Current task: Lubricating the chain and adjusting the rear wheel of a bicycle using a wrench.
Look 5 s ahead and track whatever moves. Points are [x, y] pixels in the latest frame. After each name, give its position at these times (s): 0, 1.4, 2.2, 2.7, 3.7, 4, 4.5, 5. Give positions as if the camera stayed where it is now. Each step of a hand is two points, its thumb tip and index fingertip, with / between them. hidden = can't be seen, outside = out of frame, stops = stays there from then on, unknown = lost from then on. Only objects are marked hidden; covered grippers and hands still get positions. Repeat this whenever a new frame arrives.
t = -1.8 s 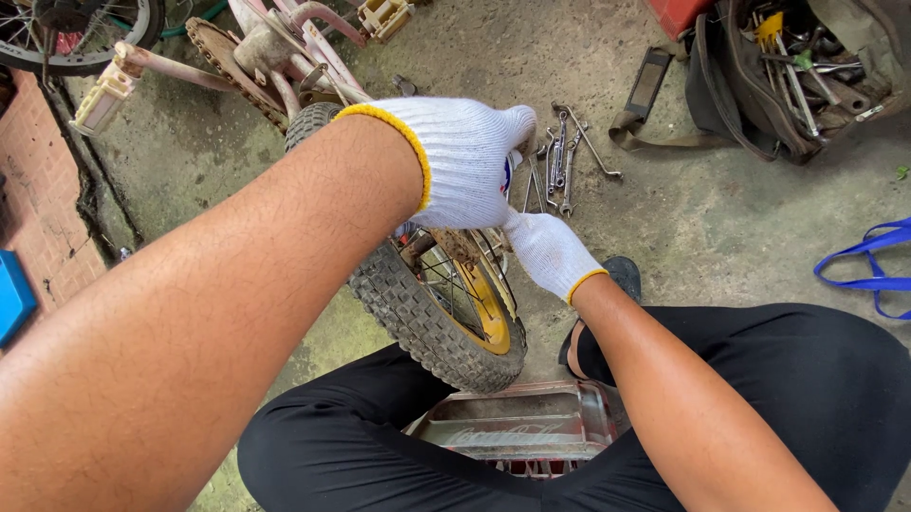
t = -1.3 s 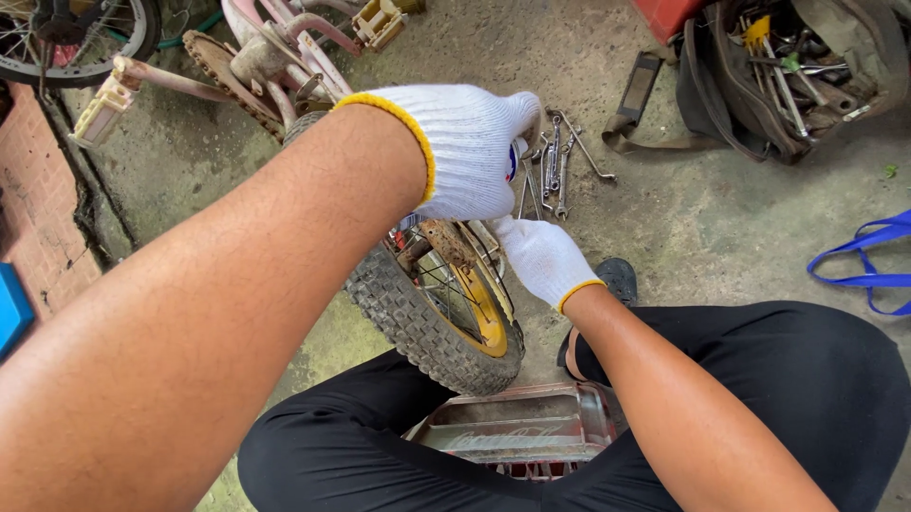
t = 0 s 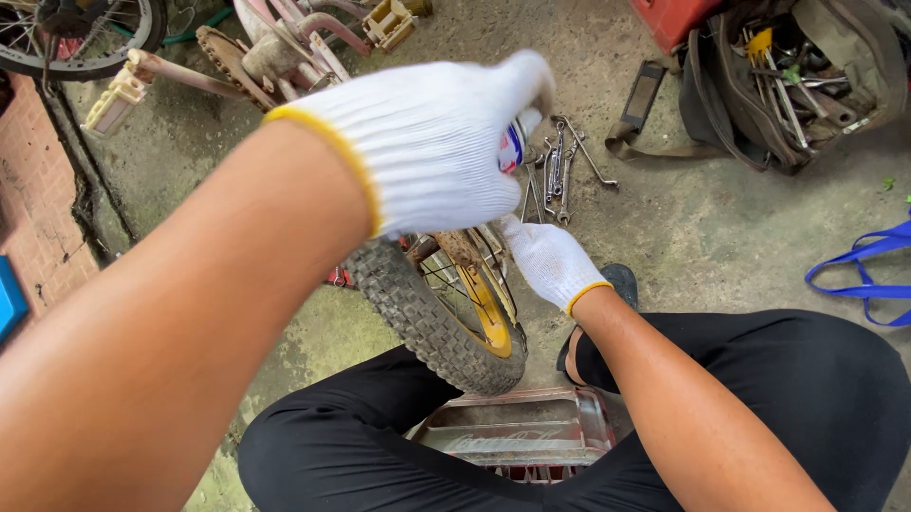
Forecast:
small blue spray can with red straw: [511, 146] [357, 327] [344, 325] stops
long chrome offset ring wrench: [500, 252] hidden hidden hidden [533, 227] [536, 231] [543, 234] [550, 225]
small pink bicycle with yellow rim: [391, 242] [391, 242] [391, 242] [391, 242] [391, 242] [396, 211] [404, 211] [411, 214]
left hand: [491, 157]/[527, 118] [370, 330]/[351, 320] [271, 301]/[258, 296] [235, 155]/[250, 169] [297, 157]/[298, 178] [303, 161]/[299, 184] [320, 165]/[315, 185] [324, 166]/[321, 191]
right hand: [502, 214]/[524, 265] [544, 229]/[559, 242] [570, 261]/[578, 264] [536, 225]/[543, 228] [522, 226]/[533, 243] [518, 232]/[526, 238] [525, 237]/[528, 239] [537, 227]/[538, 229]

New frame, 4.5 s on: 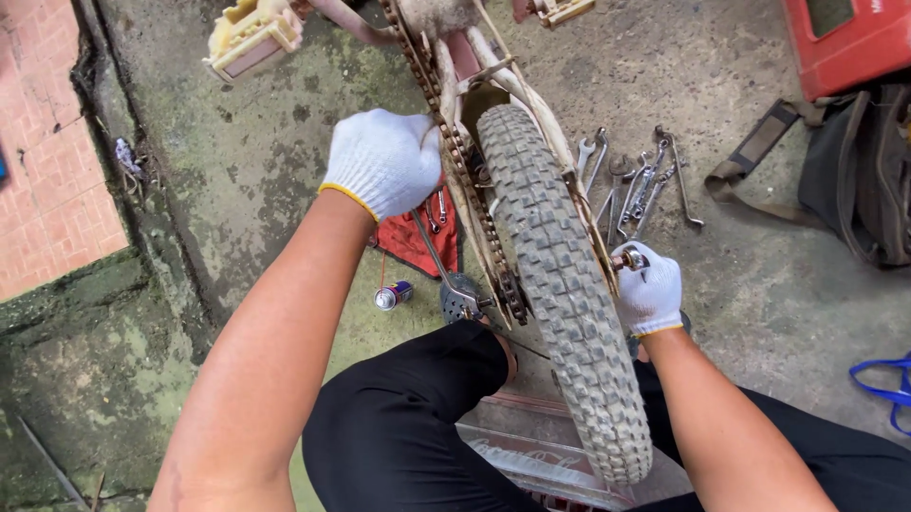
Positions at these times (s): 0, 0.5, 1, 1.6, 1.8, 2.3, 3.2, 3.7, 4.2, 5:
long chrome offset ring wrench: [420, 228] [427, 223] [420, 238] [467, 281] [475, 300] [451, 263] [450, 244] [455, 261] [455, 253] [460, 244]
long chrome offset ring wrench: [633, 262] [641, 253] [606, 256] [642, 257] [642, 251] [633, 236] [623, 178] [664, 225] [743, 445] [710, 358]
small pink bicycle with yellow rim: [530, 220] [535, 224] [487, 210] [537, 235] [537, 232] [538, 224] [536, 226] [513, 251] [536, 286] [549, 242]
left hand: [439, 134]/[419, 152] [445, 137]/[423, 161] [440, 166]/[440, 186] [480, 256]/[475, 258] [495, 248]/[496, 259] [460, 234]/[458, 242] [434, 201]/[433, 207] [442, 239]/[446, 234] [439, 206]/[441, 208] [450, 205]/[452, 207]
right hand: [612, 259]/[613, 262] [627, 251]/[624, 251] [579, 235]/[581, 253] [618, 219]/[599, 217] [614, 207]/[594, 205] [599, 230]/[620, 195] [586, 118]/[609, 152] [674, 133]/[668, 155] outside [718, 394]/[771, 458]

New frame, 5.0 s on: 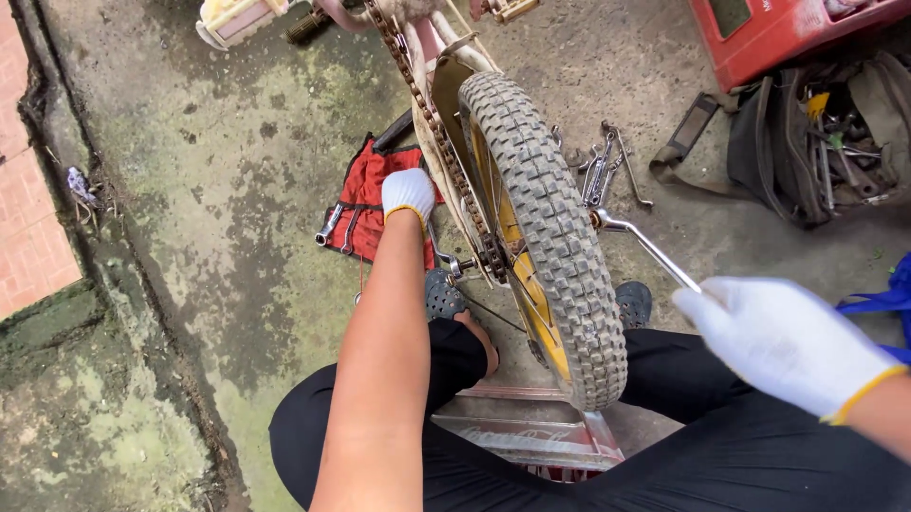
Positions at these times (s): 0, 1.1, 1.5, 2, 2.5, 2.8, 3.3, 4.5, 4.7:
long chrome offset ring wrench: [430, 233] [429, 242] [428, 245] [425, 237] [424, 241] [421, 249] [423, 250] [429, 248] [435, 248]
long chrome offset ring wrench: [666, 263] [583, 192] [634, 135] [674, 265] [600, 233] [589, 220] [583, 218] [575, 195] [593, 170]
small pink bicycle with yellow rim: [515, 188] [506, 188] [505, 188] [505, 192] [482, 196] [471, 203] [469, 199] [476, 204] [486, 203]
left hand: [418, 190]/[420, 193] [421, 193]/[421, 200] [416, 199]/[422, 200] [420, 182]/[420, 184] [425, 188]/[423, 202] [422, 184]/[419, 197] [424, 172]/[429, 190] [432, 189]/[429, 203] [436, 174]/[439, 193]
right hand: [677, 292]/[728, 340] [531, 172]/[538, 192] [633, 39]/[618, 62] [730, 316]/[697, 273] [594, 259]/[602, 252] [596, 216]/[602, 221] [555, 205]/[559, 210] [542, 134]/[552, 147] [563, 120]/[572, 134]

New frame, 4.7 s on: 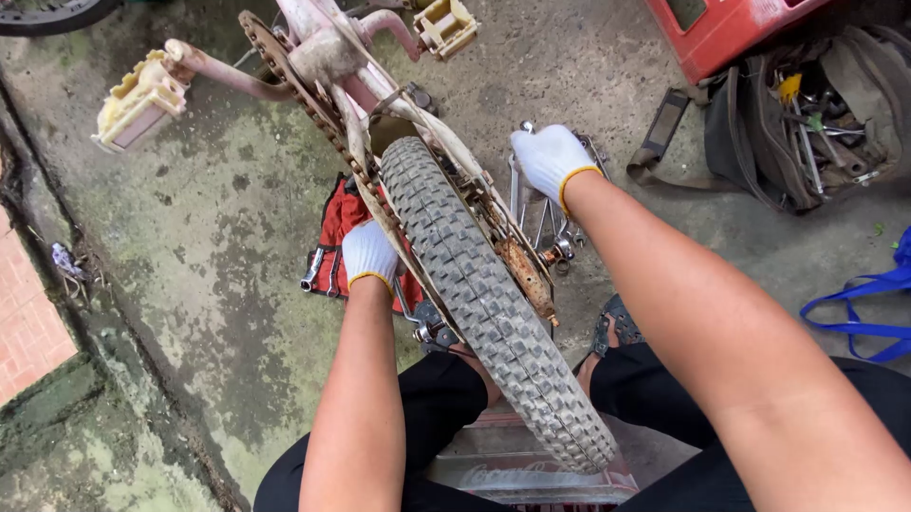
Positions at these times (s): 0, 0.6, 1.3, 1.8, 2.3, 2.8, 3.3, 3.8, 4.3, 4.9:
long chrome offset ring wrench: [399, 292] [405, 311] [440, 314] [426, 314] [362, 281] [356, 267] [361, 262] [319, 273] [211, 345] [252, 371]
long chrome offset ring wrench: [549, 192] [537, 189] [569, 154] [558, 126] [538, 128] [537, 160] [541, 159] [536, 150] [540, 153] [542, 158]
small pink bicycle with yellow rim: [444, 239] [435, 246] [489, 224] [477, 220] [440, 228] [430, 227] [437, 226] [416, 224] [371, 248] [373, 252]
left hand: [388, 216]/[397, 234] [403, 245]/[409, 259] [446, 318]/[431, 299] [419, 282]/[433, 299] [318, 233]/[330, 232] [306, 193]/[335, 195] [319, 191]/[331, 203] [244, 221]/[270, 206] [155, 307]/[196, 280] [215, 369]/[248, 347]
right hand: [509, 146]/[524, 156] [486, 128]/[501, 148] [530, 105]/[537, 132] [527, 98]/[546, 124] [506, 99]/[528, 129] [494, 103]/[504, 119] [497, 99]/[505, 118] [492, 104]/[509, 117] [501, 104]/[521, 137] [505, 106]/[512, 128]

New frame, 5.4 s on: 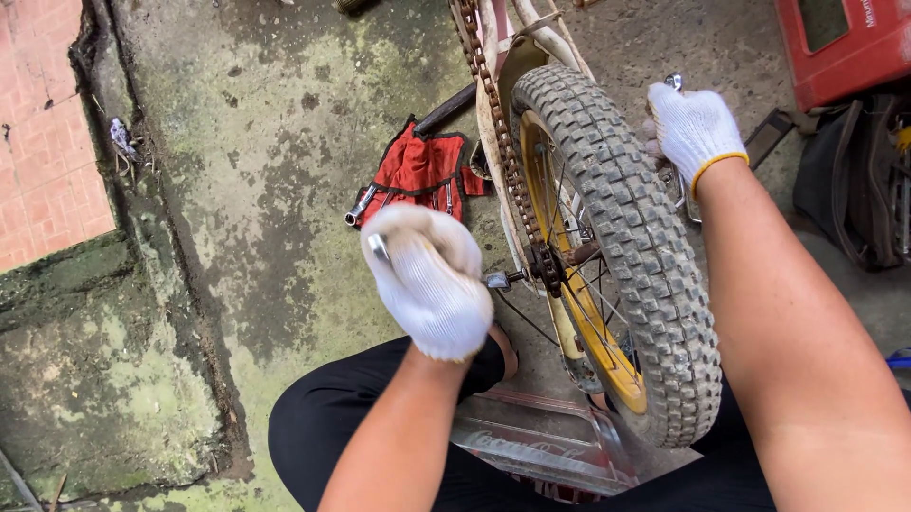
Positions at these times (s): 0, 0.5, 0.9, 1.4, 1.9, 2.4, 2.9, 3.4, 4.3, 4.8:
long chrome offset ring wrench: [430, 265] [464, 228] [483, 282] [472, 256] [484, 296] [474, 256] [470, 242] [474, 235] [475, 298] [477, 274]
long chrome offset ring wrench: [679, 156] [679, 153] [691, 162] [674, 160] [666, 162] [712, 237] [730, 241] [743, 350] [681, 485] [695, 482]
left hand: [403, 225]/[431, 224] [447, 164]/[463, 179] [488, 259]/[489, 263] [462, 213]/[467, 216] [499, 277]/[495, 281] [471, 211]/[469, 221] [476, 199]/[475, 199] [467, 190]/[475, 201] [490, 322]/[492, 335] [456, 268]/[476, 246]
right hand: [654, 93]/[661, 107] [656, 92]/[663, 108] [669, 97]/[678, 117] [650, 87]/[652, 111] [662, 96]/[676, 108] [648, 181]/[635, 173] [670, 230]/[646, 214] [661, 380]/[651, 245] [632, 417]/[666, 392] [629, 416]/[669, 411]

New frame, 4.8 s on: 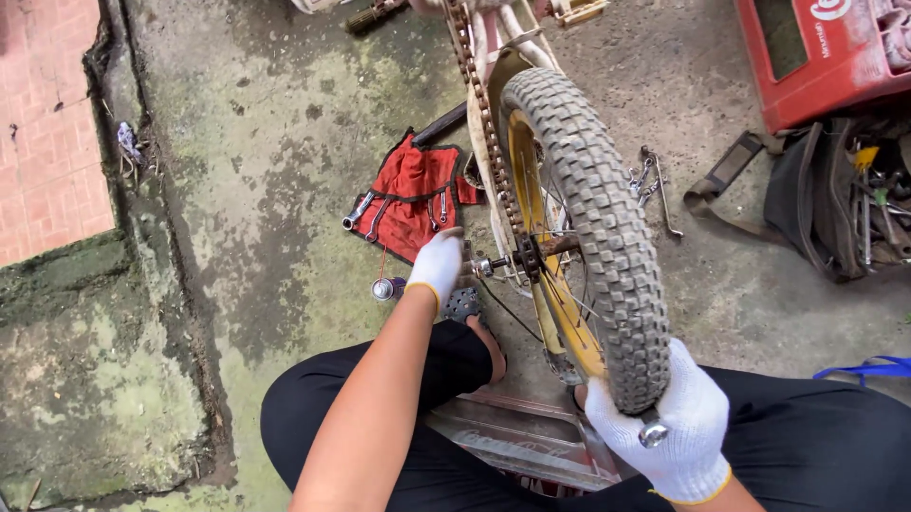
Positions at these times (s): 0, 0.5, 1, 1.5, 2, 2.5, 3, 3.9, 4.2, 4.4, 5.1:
long chrome offset ring wrench: [464, 265] [478, 263] [478, 266] [485, 266] [469, 259] [443, 208] [415, 209] [423, 192] [407, 216] [406, 217] [419, 296]
left hand: [445, 258]/[464, 239] [489, 255]/[504, 234] [491, 252]/[495, 244] [486, 252]/[487, 255] [465, 222]/[468, 235] [441, 177]/[440, 158] [397, 168]/[416, 151] [424, 169]/[406, 139] [398, 190]/[399, 169] [404, 193]/[407, 178] [426, 286]/[438, 283]
right hand: [594, 375]/[629, 369] [606, 371]/[629, 354] [601, 374]/[628, 350] [607, 373]/[633, 343] [604, 373]/[631, 342] [605, 369]/[621, 340] [606, 373]/[625, 342] [609, 368]/[650, 365] [608, 367]/[647, 365] [607, 366]/[644, 366] [601, 367]/[638, 362]

